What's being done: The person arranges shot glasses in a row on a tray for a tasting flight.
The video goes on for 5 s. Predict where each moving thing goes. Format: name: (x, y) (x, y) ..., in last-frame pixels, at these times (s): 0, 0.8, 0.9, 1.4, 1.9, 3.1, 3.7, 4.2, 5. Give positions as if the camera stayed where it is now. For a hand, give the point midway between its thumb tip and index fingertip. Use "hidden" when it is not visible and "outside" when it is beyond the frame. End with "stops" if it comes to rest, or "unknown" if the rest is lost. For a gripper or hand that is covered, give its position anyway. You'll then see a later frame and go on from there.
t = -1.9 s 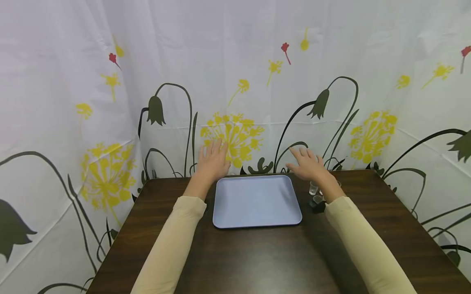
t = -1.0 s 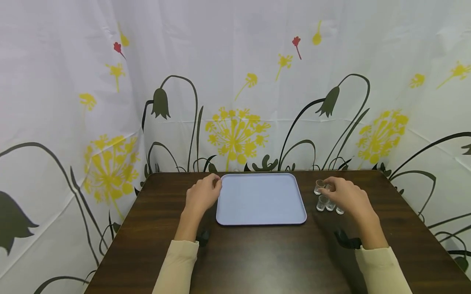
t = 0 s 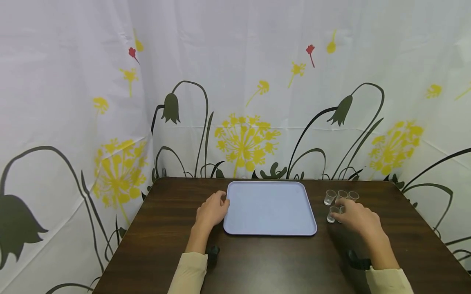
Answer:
clear shot glass: (333, 215) (333, 214) (333, 214) (331, 213) (317, 202) (267, 196) (253, 201) (249, 200) (247, 203)
left hand: (218, 195) (219, 206) stops
right hand: (323, 208) (322, 210) (322, 210) (320, 209) (305, 199) (256, 194) (241, 198) (237, 198) (245, 199)

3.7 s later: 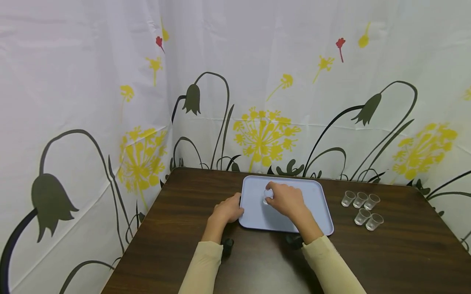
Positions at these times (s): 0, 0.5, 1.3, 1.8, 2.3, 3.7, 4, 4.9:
right hand: (257, 193) (253, 193) (261, 194) (290, 199) (328, 203) (351, 217) (352, 216) (346, 205)

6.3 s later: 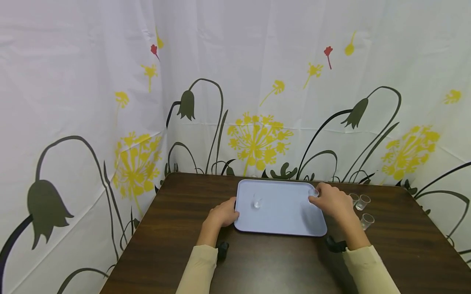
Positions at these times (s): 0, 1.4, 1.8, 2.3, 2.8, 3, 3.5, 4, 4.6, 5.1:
clear shot glass: (313, 194) (274, 200) (269, 201) (266, 201) stops
right hand: (302, 195) (265, 200) (260, 200) (257, 199) (258, 200) (263, 200) (283, 204) (318, 206) (344, 205) (347, 210)

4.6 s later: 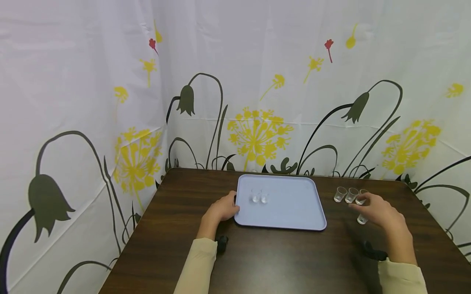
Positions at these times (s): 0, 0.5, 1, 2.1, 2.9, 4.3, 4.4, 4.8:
clear shot glass: (364, 217) (364, 217) (366, 218) (364, 215) (341, 197) (296, 191) (294, 191) (281, 194)
right hand: (344, 200) (347, 205) (351, 212) (349, 210) (328, 198) (284, 189) (281, 189) (271, 192)

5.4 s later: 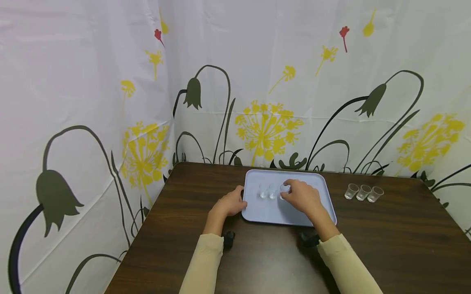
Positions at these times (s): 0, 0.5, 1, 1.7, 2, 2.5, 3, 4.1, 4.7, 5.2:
clear shot glass: (351, 191) (351, 191) (351, 191) (351, 191) (351, 191) (351, 191) (352, 190) (347, 190) (346, 189) (341, 188)
right hand: (274, 189) (273, 190) (273, 189) (289, 193) (308, 193) (330, 185) (340, 184) (336, 188) (334, 187) (330, 186)

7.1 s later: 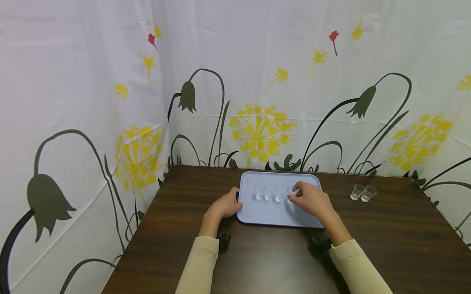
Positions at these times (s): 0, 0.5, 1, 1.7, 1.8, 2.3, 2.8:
right hand: (281, 194) (279, 194) (278, 194) (277, 194) (278, 194) (293, 189) (327, 179)

